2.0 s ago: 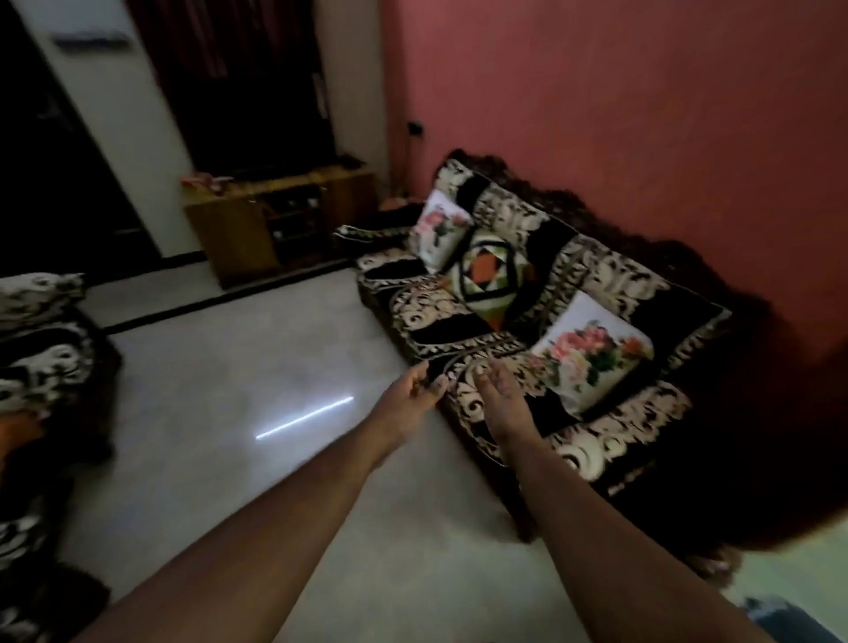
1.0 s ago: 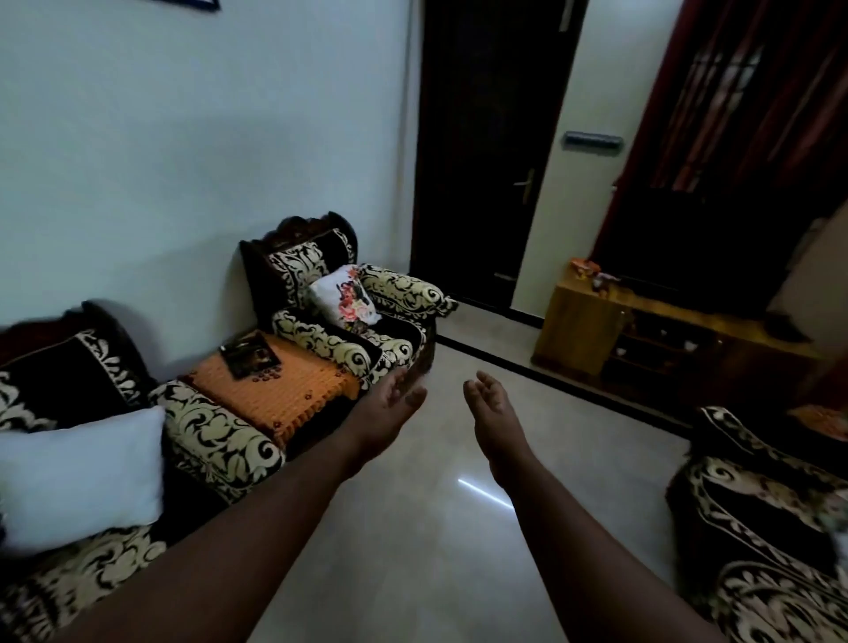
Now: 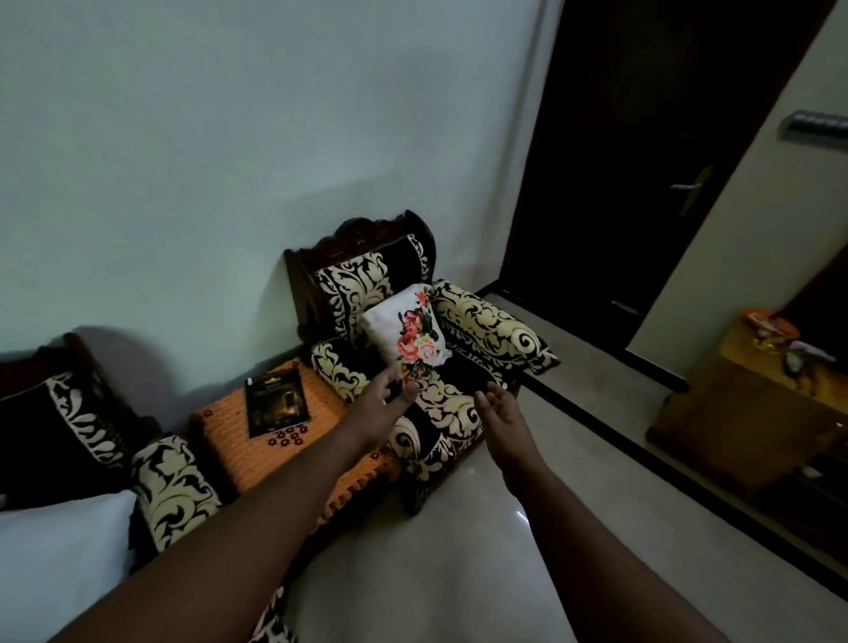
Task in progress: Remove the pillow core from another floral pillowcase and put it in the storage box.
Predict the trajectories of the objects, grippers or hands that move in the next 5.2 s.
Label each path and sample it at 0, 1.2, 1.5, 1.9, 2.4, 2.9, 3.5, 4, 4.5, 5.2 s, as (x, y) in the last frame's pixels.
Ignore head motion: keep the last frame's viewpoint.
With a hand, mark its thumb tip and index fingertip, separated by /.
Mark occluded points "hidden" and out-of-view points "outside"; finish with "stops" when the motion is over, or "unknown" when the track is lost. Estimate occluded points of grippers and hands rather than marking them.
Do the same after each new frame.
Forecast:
white floral pillowcase: (407, 331) (407, 331) (405, 324) (406, 345) (410, 340) (415, 348) (434, 352) (434, 359) (432, 345) (440, 346)
white pillow core: hidden hidden hidden hidden hidden hidden hidden (406, 322) (417, 308) (426, 306)
left hand: (419, 380)/(397, 362) (399, 290)/(380, 299) (397, 295)/(379, 295) (389, 319)/(367, 310) (391, 326)/(382, 324) (393, 325)/(388, 327) (413, 330)/(403, 325) (420, 355)/(421, 351) (427, 328)/(415, 324) (435, 298)/(429, 303)
right hand: (476, 396)/(486, 385) (425, 290)/(430, 291) (415, 289)/(415, 293) (418, 303)/(413, 285) (417, 307)/(411, 296) (425, 320)/(418, 309) (410, 313)/(403, 315) (397, 312)/(398, 312) (435, 313)/(429, 303) (457, 298)/(452, 295)

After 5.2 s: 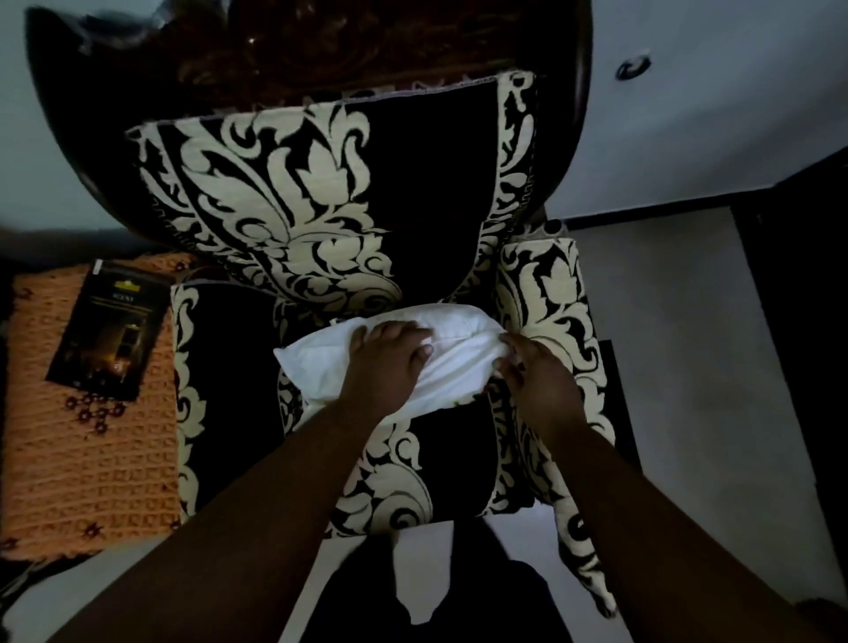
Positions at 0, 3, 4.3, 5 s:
white floral pillowcase: (440, 374) (401, 417) (398, 425) (397, 429)
white pillow core: (398, 347) (371, 339) (358, 348) (373, 354)
left hand: (428, 345)/(428, 328) (398, 325)/(378, 299) (346, 457)/(340, 464) (344, 488)/(335, 500)
right hand: (499, 361)/(502, 336) (477, 416)/(478, 395) (351, 356)/(350, 335) (344, 343)/(349, 317)

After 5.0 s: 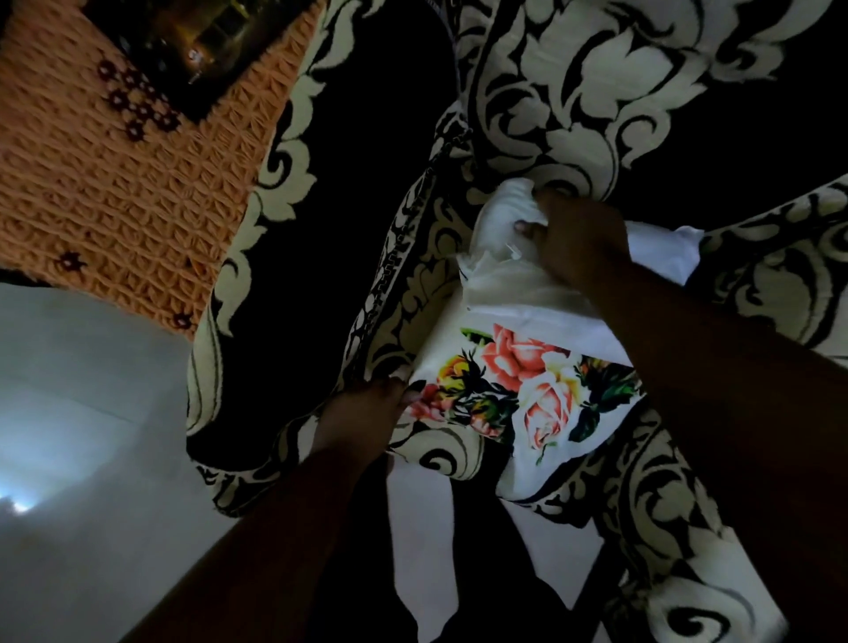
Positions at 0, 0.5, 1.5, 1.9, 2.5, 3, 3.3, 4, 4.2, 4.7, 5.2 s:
white floral pillowcase: (523, 371) (496, 390) (523, 398) (530, 400) (505, 430) (507, 429) (485, 449) (438, 612) outside hidden hidden
white pillow core: (570, 259) (575, 257) (615, 268) (602, 269) (598, 293) (592, 284) (561, 295) (560, 305) (560, 305) (560, 305) hidden
left hand: (409, 397)/(386, 402) (372, 458)/(365, 455) (629, 282)/(655, 257) (649, 291)/(646, 258) (648, 257)/(638, 231) (448, 328)/(415, 314) (446, 372)/(419, 359) (423, 586)/(404, 567) outside unknown
right hand: (520, 219)/(540, 188) (548, 190)/(574, 172) (629, 387)/(642, 384) (612, 392)/(609, 389) (593, 481)/(577, 482) (590, 416)/(591, 423) (473, 322)/(513, 302) (464, 542)/(466, 490) outside/(465, 632) unknown

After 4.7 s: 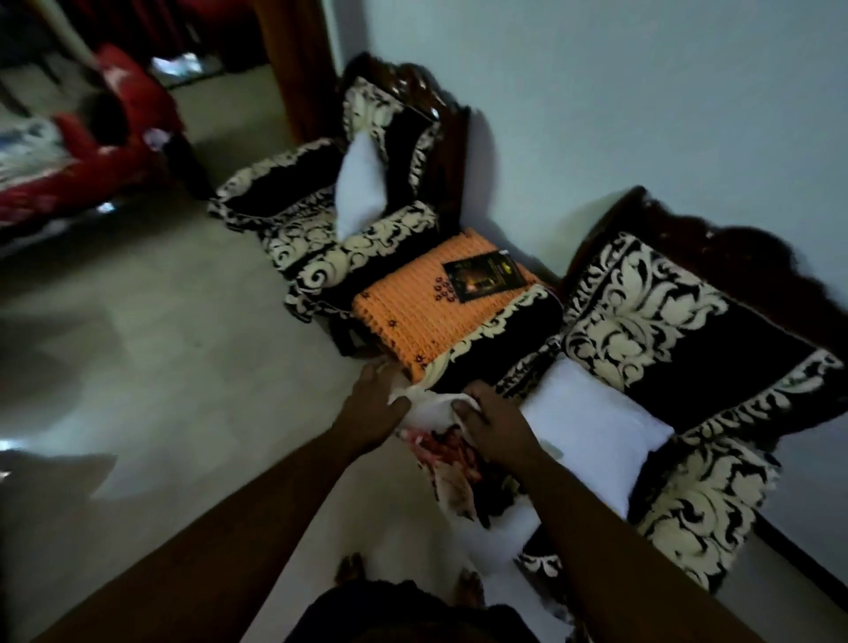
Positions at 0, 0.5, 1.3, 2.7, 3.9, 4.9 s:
white floral pillowcase: (457, 471) (218, 436) outside outside outside outside
left hand: (412, 398)/(400, 367) (158, 394)/(155, 335) outside outside outside outside
right hand: (456, 401)/(461, 405) (126, 375)/(144, 376) outside outside outside outside

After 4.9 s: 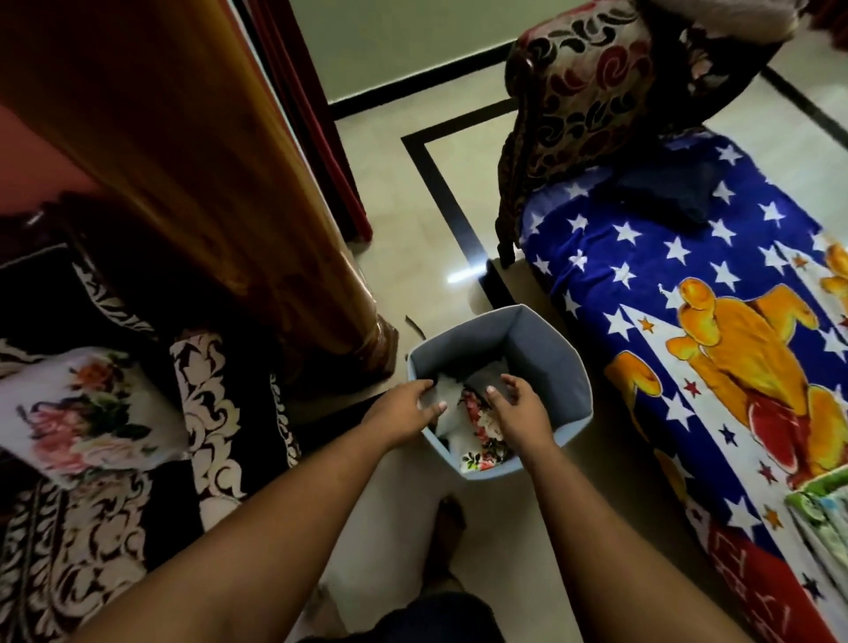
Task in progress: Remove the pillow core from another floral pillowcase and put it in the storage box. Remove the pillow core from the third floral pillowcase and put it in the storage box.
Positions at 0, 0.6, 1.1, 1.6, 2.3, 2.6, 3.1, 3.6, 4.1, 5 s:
white floral pillowcase: (86, 414) (86, 414) (86, 414) (86, 414) (87, 414) (48, 452) outside outside outside outside
left hand: (446, 403)/(431, 379) (136, 557)/(141, 515) outside outside (20, 454)/(12, 445) outside outside outside outside outside
right hand: (490, 388)/(501, 375) (193, 516)/(222, 480) outside outside/(47, 453) (88, 431)/(132, 402) (37, 492)/(92, 448) outside outside outside outside

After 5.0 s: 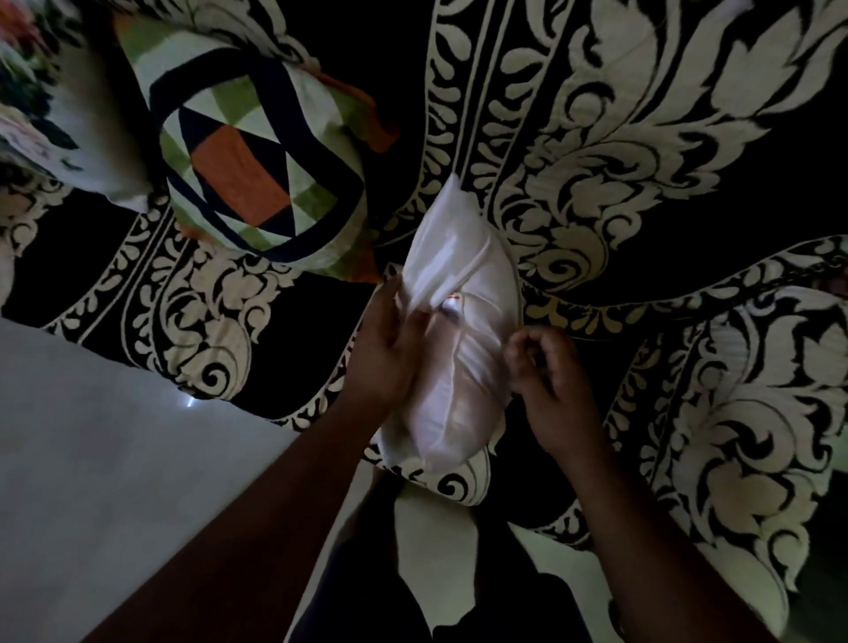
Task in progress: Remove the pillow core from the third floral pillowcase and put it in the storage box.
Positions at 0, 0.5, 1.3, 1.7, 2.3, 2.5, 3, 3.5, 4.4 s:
white floral pillowcase: (450, 318) (446, 321) (502, 393) (487, 393) (426, 413) (446, 399) (450, 399) (546, 391) (506, 342)
white pillow core: (450, 404) (468, 433) (606, 427) (608, 395) (590, 423) (576, 402) (522, 337) (539, 278) (421, 290)
left hand: (422, 303)/(404, 278) (405, 236)/(399, 242) (456, 277)/(441, 288) (409, 302)/(399, 304) (337, 341)/(321, 343) (411, 305)/(382, 298) (505, 255)/(469, 192) (603, 323)/(580, 272) (518, 290)/(484, 266)
right hand: (508, 351)/(509, 345) (492, 361)/(503, 343) (588, 368)/(607, 363) (567, 368)/(611, 328) (661, 398)/(669, 386) (620, 352)/(640, 353) (542, 441)/(576, 367) (623, 326)/(643, 306) (559, 328)/(563, 324)

